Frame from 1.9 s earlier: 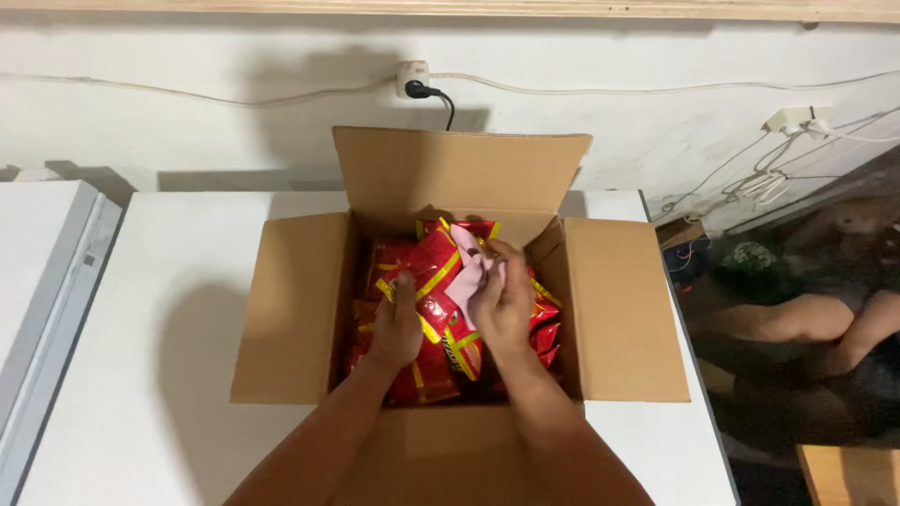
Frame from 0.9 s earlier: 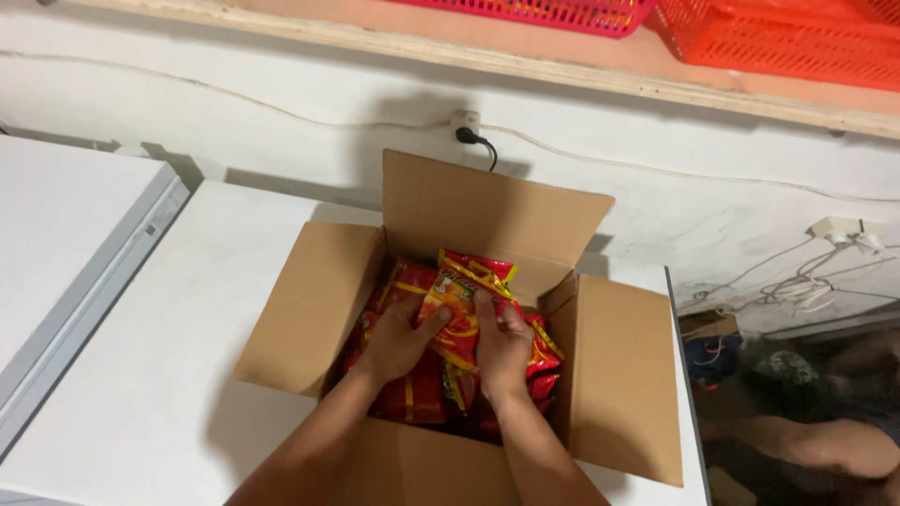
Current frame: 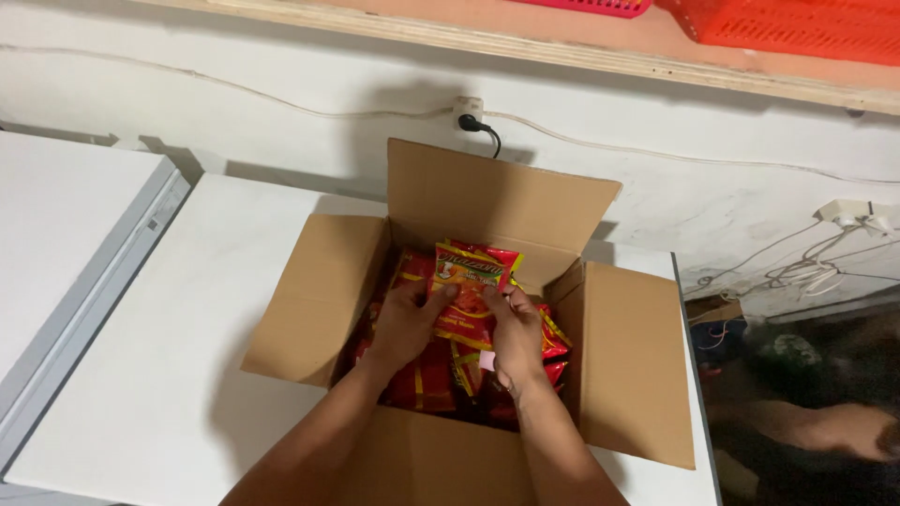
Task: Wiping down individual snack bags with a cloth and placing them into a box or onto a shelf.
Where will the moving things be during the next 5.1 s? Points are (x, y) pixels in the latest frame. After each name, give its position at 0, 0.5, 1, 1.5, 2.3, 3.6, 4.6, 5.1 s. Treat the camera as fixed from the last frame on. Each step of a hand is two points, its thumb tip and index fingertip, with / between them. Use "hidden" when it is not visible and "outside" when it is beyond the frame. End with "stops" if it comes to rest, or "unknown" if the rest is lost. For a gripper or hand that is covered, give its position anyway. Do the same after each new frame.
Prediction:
pink cloth: (488, 360) (541, 286) outside (573, 63) (524, 217) (539, 270) (536, 349) (576, 276)
red and yellow snack bag: (467, 294) (479, 201) outside outside outside hidden hidden hidden
red and yellow snack bag: hidden hidden hidden hidden hidden (546, 289) (547, 295) (506, 274)
left hand: (453, 289)/(451, 295) (451, 196)/(464, 208) outside outside (502, 248)/(499, 224) (463, 290)/(457, 279) (518, 309)/(502, 293) (493, 301)/(496, 298)
right hand: (492, 288)/(484, 282) (526, 212)/(510, 206) outside outside (504, 205)/(507, 210) (543, 301)/(549, 284) (557, 290)/(546, 287) (550, 277)/(570, 262)

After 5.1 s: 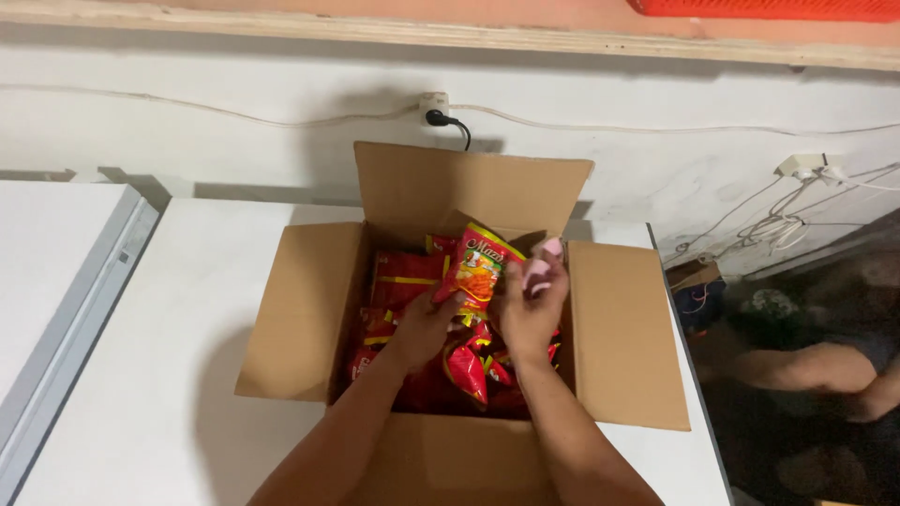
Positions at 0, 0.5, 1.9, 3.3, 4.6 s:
pink cloth: (541, 264) (431, 262) (483, 250) (523, 258) (505, 245)
red and yellow snack bag: (475, 270) (415, 277) (442, 304) (449, 266) (456, 293)
left hand: (464, 298)/(469, 294) (417, 293)/(434, 280) (441, 330)/(437, 333) (426, 258)/(446, 250) (432, 278)/(453, 257)
right hand: (516, 268)/(534, 251) (424, 279)/(437, 241) (486, 251)/(488, 229) (530, 263)/(541, 244) (503, 272)/(496, 243)

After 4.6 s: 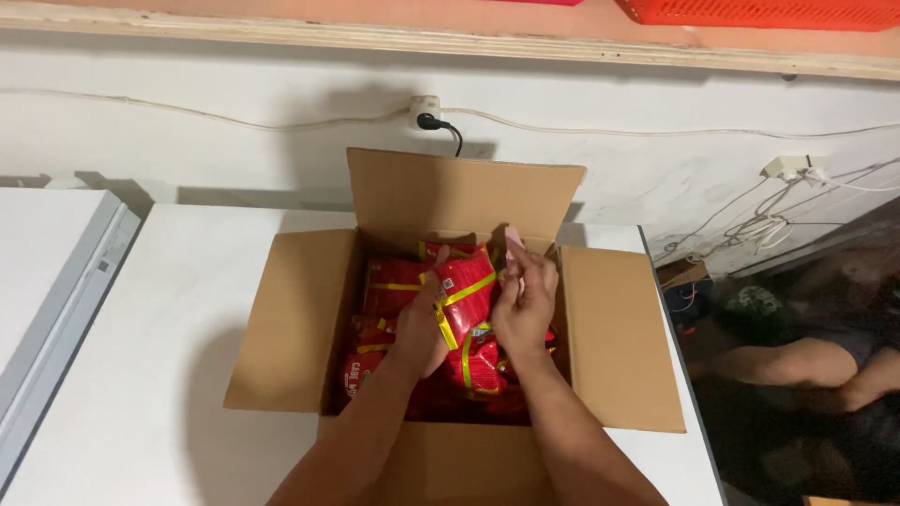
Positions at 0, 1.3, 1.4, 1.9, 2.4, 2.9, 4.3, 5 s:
pink cloth: (513, 246) (502, 275) (504, 273) (500, 338) (502, 345) (479, 324) (585, 91) outside
red and yellow snack bag: (461, 295) (459, 284) (458, 282) (472, 277) (468, 293) (446, 267) outside outside
left hand: (437, 280)/(459, 258) (427, 266)/(459, 260) (417, 264)/(451, 256) (455, 279)/(448, 246) (447, 273)/(454, 280) (442, 270)/(443, 267) outside outside
right hand: (511, 274)/(504, 243) (508, 282)/(502, 268) (510, 281)/(504, 270) (497, 271)/(490, 261) (497, 266)/(481, 267) (482, 280)/(475, 283) (578, 4)/outside outside

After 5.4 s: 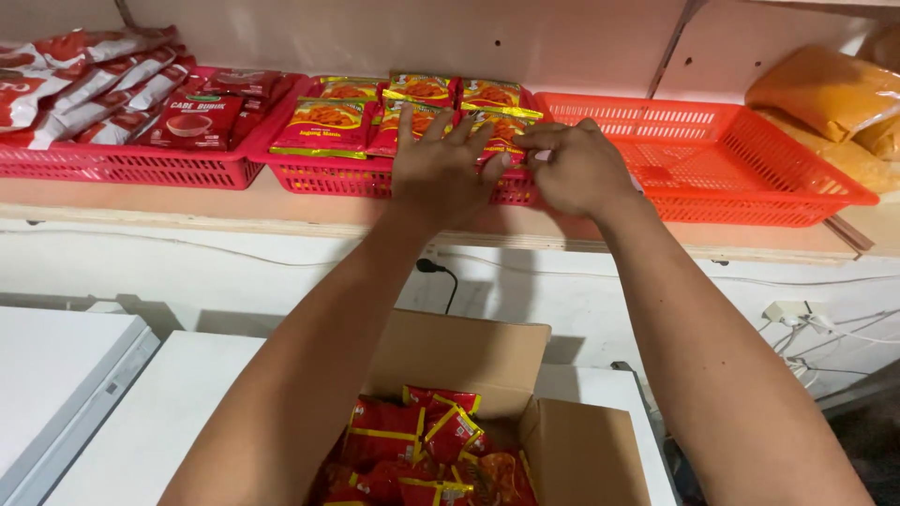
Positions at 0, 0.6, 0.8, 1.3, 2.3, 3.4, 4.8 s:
pink cloth: (543, 155) (486, 351) (483, 388) (477, 463) (492, 434) (480, 436) hidden
red and yellow snack bag: hidden hidden hidden (456, 452) (448, 446) (445, 434) (453, 451)
left hand: (501, 160)/(487, 128) (467, 368)/(462, 350) (447, 493)/(440, 475) (486, 499)/(463, 431) (417, 458)/(429, 426) (441, 440)/(441, 437) (432, 441)/(420, 419)
right hand: (536, 160)/(521, 143) (468, 336)/(472, 335) (447, 461)/(450, 444) (471, 424)/(468, 416) (491, 425)/(490, 413) (482, 426)/(490, 418) (458, 438)/(443, 424)

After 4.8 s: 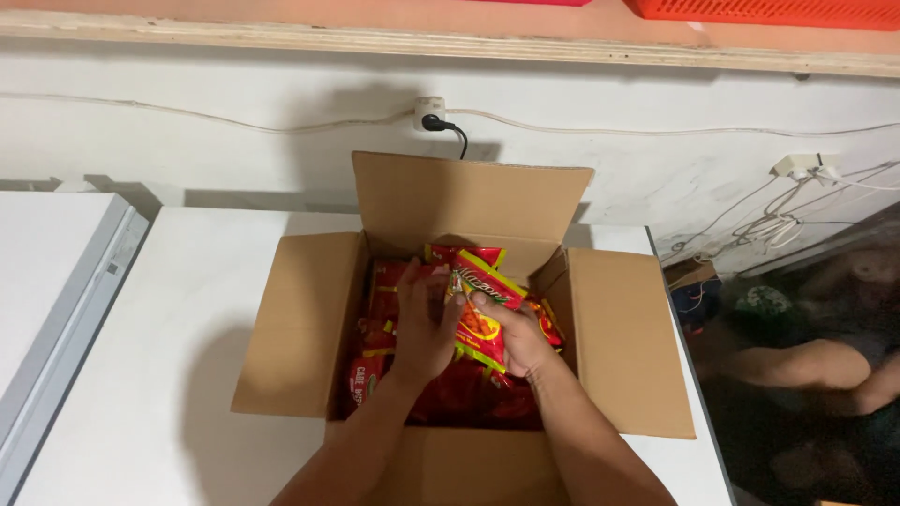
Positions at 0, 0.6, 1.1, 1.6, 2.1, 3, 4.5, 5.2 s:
pink cloth: hidden (449, 379) (451, 359) (437, 362) (361, 137) outside (447, 207) (485, 260)
red and yellow snack bag: (481, 309) (475, 328) (464, 300) (458, 306) (429, 122) outside hidden hidden
left hand: (461, 300)/(447, 280) (469, 320)/(474, 321) (431, 285)/(447, 303) (427, 289)/(434, 293) (391, 148)/(391, 118) outside (442, 195)/(456, 202) (444, 313)/(398, 260)
right hand: (486, 297)/(467, 287) (503, 284)/(489, 293) (478, 291)/(467, 309) (478, 295)/(467, 304) (473, 158)/(460, 137) outside (440, 242)/(442, 169) (474, 320)/(476, 305)

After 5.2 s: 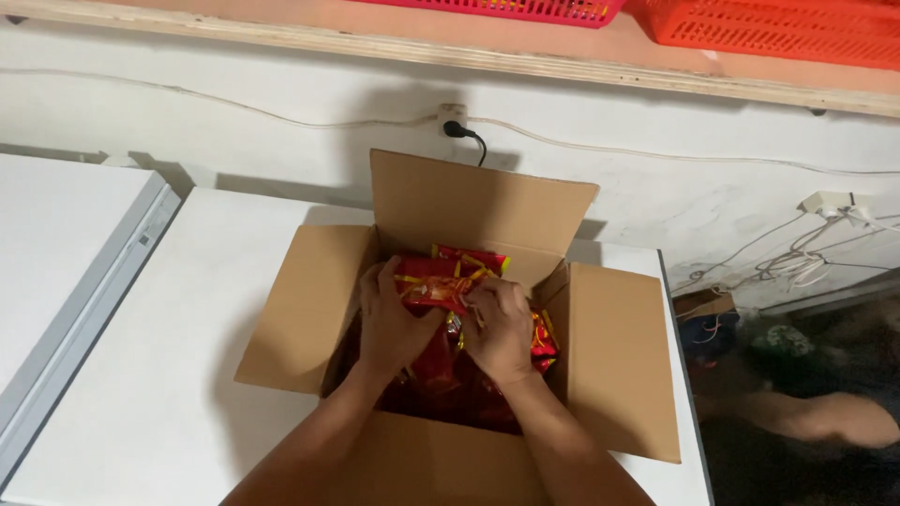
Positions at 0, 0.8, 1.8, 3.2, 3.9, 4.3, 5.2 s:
pink cloth: (480, 257) (510, 302) (535, 288) (516, 301) (509, 315) (516, 306) (532, 285)
red and yellow snack bag: (432, 285) (468, 294) (450, 247) (424, 266) stops
red and yellow snack bag: hidden hidden hidden (472, 278) (470, 273) (450, 266) (483, 303)
left hand: (437, 306)/(395, 251) (468, 300)/(478, 285) (444, 277)/(437, 259) (483, 310)/(480, 291) (484, 311)/(487, 292) (457, 290)/(436, 274) (471, 304)/(477, 293)
right hand: (466, 316)/(468, 300) (487, 300)/(488, 295) (528, 276)/(523, 274) (539, 267)/(530, 275) (505, 291)/(499, 295) (496, 297)/(529, 288) (553, 273)/(543, 258)

